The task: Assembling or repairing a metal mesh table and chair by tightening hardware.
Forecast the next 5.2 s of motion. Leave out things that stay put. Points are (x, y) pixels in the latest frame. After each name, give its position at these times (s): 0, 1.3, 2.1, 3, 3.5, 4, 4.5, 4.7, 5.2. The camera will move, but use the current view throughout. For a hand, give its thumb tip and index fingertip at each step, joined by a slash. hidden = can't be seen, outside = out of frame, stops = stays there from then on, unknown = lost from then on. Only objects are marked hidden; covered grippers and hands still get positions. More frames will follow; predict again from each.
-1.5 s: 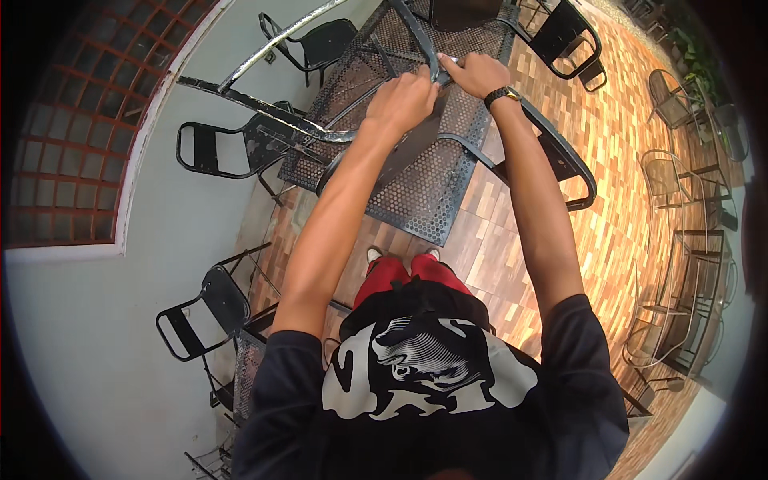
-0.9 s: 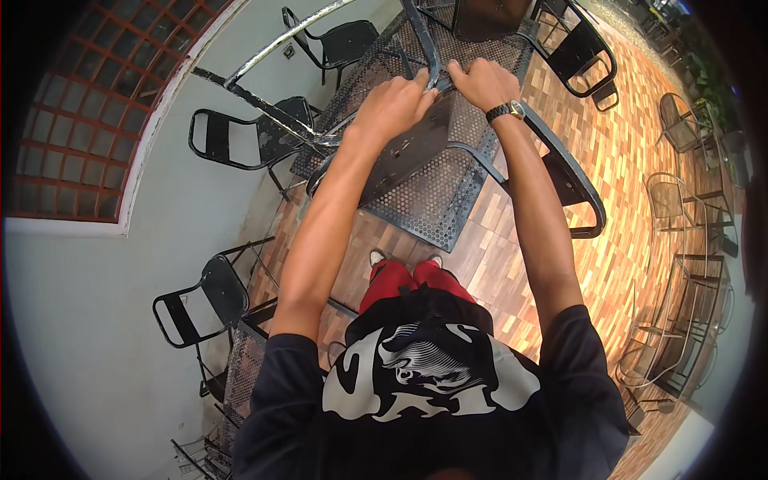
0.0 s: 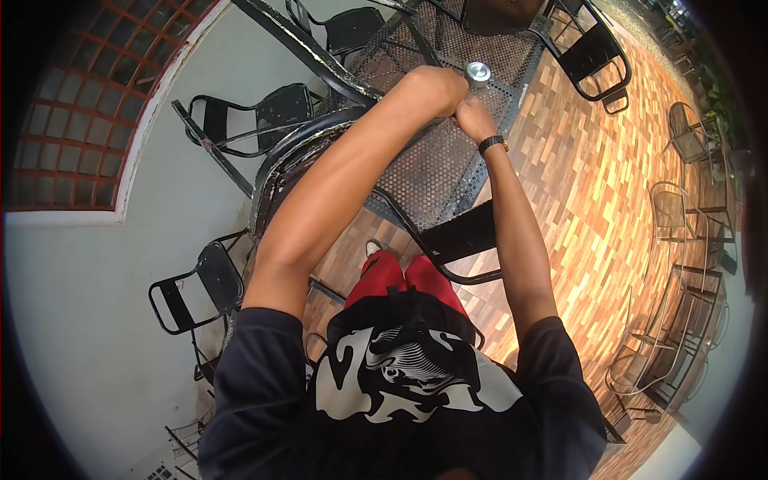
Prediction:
black metal chair with chipped paint: (342, 162) (391, 139) (408, 137) (411, 134) (408, 121) stops
left hand: (444, 104)/(440, 100) (426, 86)/(371, 94) (415, 87)/(361, 99) (432, 77)/(373, 95) (440, 44)/(398, 69) (404, 67)/(362, 68) (331, 161)/(290, 158) (285, 296)/(258, 301) (321, 395)/(310, 402)
right hand: (451, 97)/(453, 118) (462, 106)/(457, 112) (429, 41)/(434, 51) (426, 30)/(429, 39) (426, 9)/(422, 12) (393, 27)/(388, 22) (298, 145)/(286, 142) (262, 299)/(251, 298) (303, 388)/(291, 381)

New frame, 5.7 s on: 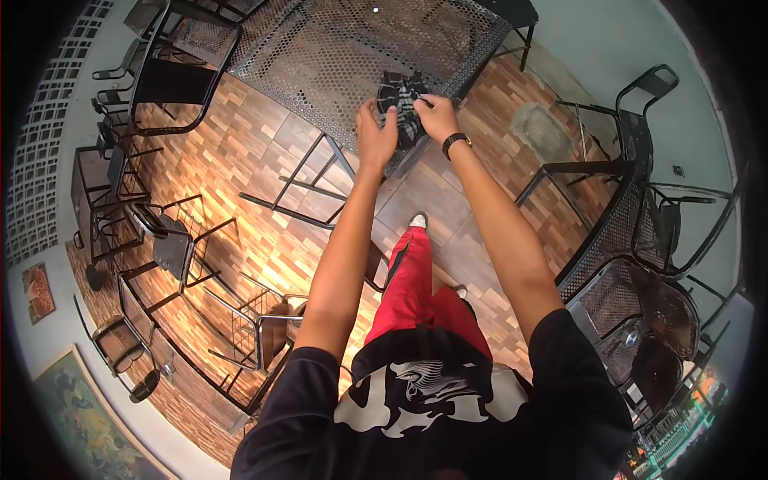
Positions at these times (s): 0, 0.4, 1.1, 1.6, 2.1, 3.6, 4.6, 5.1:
black and grey checkered cloth: (402, 106) (527, 182) (586, 343) (585, 335) (588, 332) (622, 303) (583, 335) (584, 330)
left hand: (394, 107)/(372, 97) (517, 174)/(518, 176) (585, 336)/(591, 325) (581, 320)/(594, 308) (581, 320)/(596, 307) (592, 322)/(597, 309) (584, 314)/(596, 304) (580, 313)/(594, 302)
right hand: (413, 101)/(415, 96) (518, 191)/(517, 187) (593, 342)/(606, 342) (597, 320)/(604, 316) (599, 320)/(610, 319) (622, 295)/(637, 296) (583, 330)/(594, 330) (589, 324)/(601, 321)

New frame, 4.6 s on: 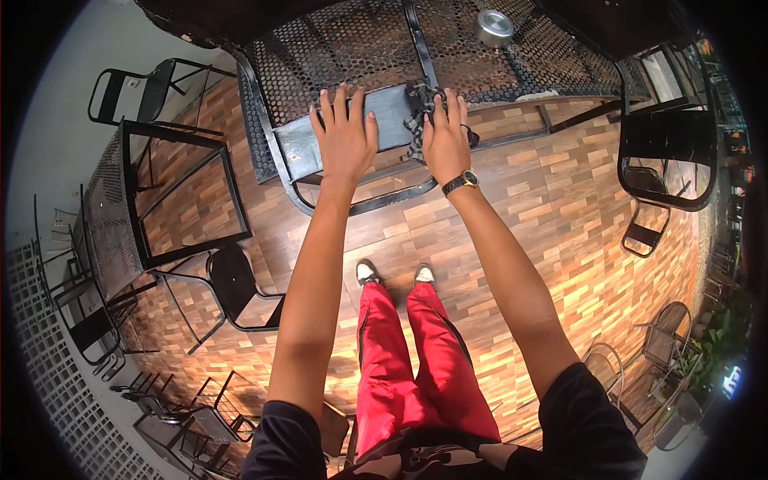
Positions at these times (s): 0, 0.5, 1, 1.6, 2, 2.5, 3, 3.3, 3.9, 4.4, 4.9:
black and grey checkered cloth: (432, 120) (419, 116) (424, 128) (369, 130) (412, 115) (371, 126) (438, 134) (436, 142) (432, 141) (394, 181) (372, 190)
left hand: (369, 113)/(359, 87) (365, 119)/(355, 91) (365, 117)/(356, 89) (322, 132)/(310, 110) (324, 129)/(317, 102) (327, 131)/(316, 105) (380, 156)/(366, 118) (393, 166)/(370, 130) unknown
right hand: (425, 118)/(438, 96) (411, 104)/(421, 79) (418, 124)/(432, 103) (333, 133)/(338, 103) (389, 102)/(397, 79) (347, 125)/(349, 98) (435, 138)/(451, 116) (434, 139)/(448, 113) (430, 133)/(445, 110) (394, 182)/(399, 164) (363, 191)/(377, 178)

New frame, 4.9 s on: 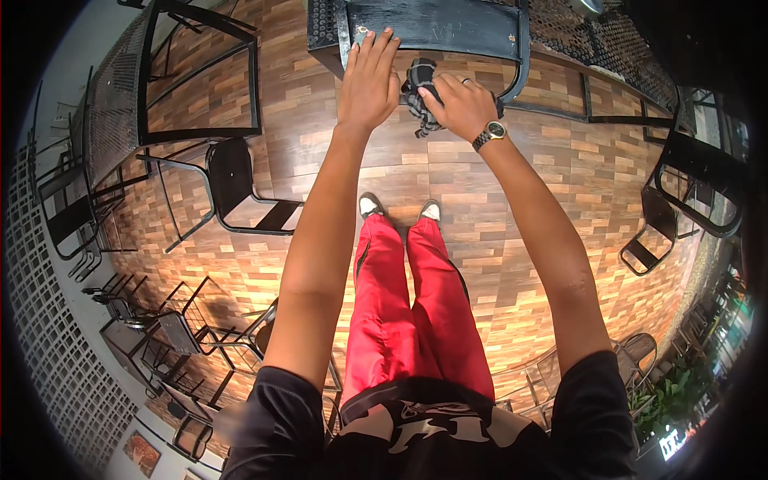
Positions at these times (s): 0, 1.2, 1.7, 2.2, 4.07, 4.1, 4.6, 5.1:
black and grey checkered cloth: (430, 96) (376, 59) (365, 53) (374, 31) outside outside (412, 16) (479, 29)
left hand: (390, 69)/(397, 38) (319, 76)/(317, 44) (339, 60)/(331, 36) (341, 52)/(332, 26) (368, 32)/(333, 11) (364, 31)/(329, 10) (385, 27)/(358, 1) (401, 37)/(380, 6)
right hand: (422, 93)/(438, 86) (353, 29)/(358, 8) (356, 69)/(364, 34) (366, 15)/outside outside outside (397, 38)/(396, 7) (457, 25)/(475, 4)

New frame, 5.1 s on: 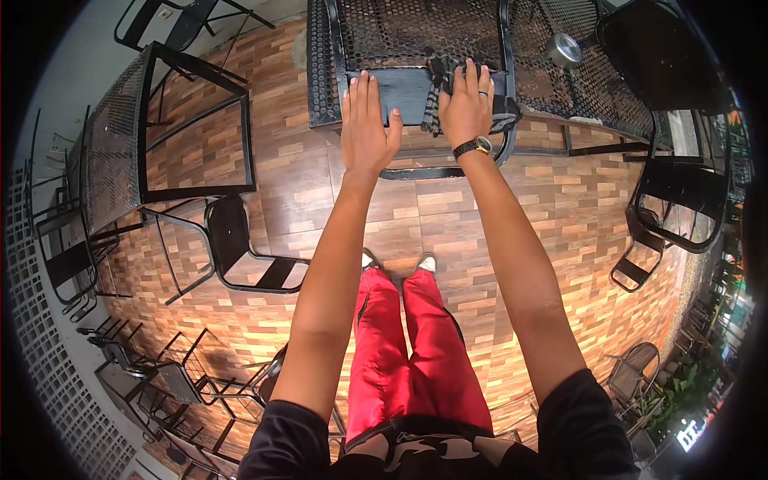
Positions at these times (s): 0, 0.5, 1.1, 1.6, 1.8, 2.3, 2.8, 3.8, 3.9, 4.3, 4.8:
black metal chair with chipped paint: (420, 24) (420, 24) (420, 24) (420, 24) (420, 24) outside outside outside outside outside outside
black and grey checkered cloth: (466, 98) (461, 100) (546, 92) hidden hidden hidden (530, 97) (530, 97) (530, 97) (530, 97) (521, 98)
left hand: (393, 108)/(372, 77) (391, 111)/(379, 82) (414, 98)/(397, 69) outside outside outside unknown
right hand: (443, 90)/(460, 67) (444, 95)/(450, 68) (538, 78)/(549, 59) outside outside unknown

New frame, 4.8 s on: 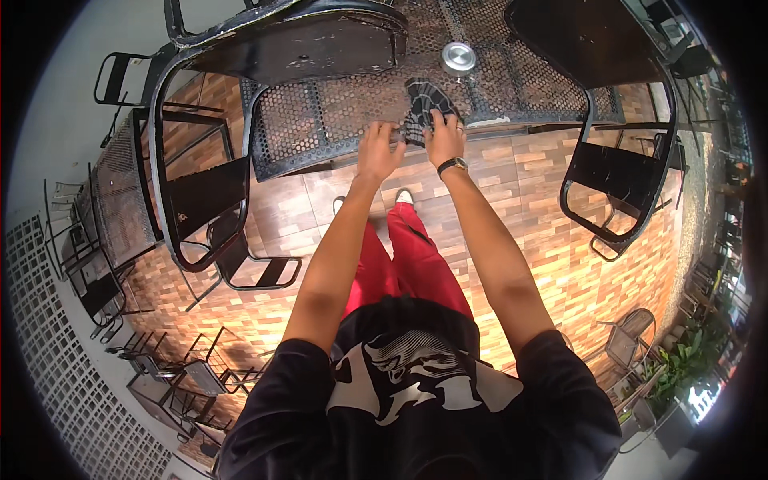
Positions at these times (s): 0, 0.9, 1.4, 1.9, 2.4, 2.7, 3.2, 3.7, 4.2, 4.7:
black and grey checkered cloth: (428, 112) (254, 320) (226, 375) (179, 360) (157, 363) (142, 361) (121, 338) (86, 308) (68, 278) (52, 252)
left hand: (401, 141)/(395, 125) (244, 318)/(251, 309) (233, 382)/(228, 384) (198, 371)/(191, 372) (168, 362)/(162, 364) (155, 362)/(149, 362) (127, 342)/(122, 340) (95, 310)/(91, 308) (73, 281)/(69, 276) (62, 249)/(60, 243)
right hand: (424, 133)/(433, 111) (260, 323)/(244, 310) (233, 367)/(221, 369) (183, 353)/(176, 357) (158, 355)/(153, 360) (145, 353)/(140, 357) (122, 331)/(117, 332) (87, 301)/(83, 297) (70, 270)/(67, 264) (53, 241)/(52, 236)

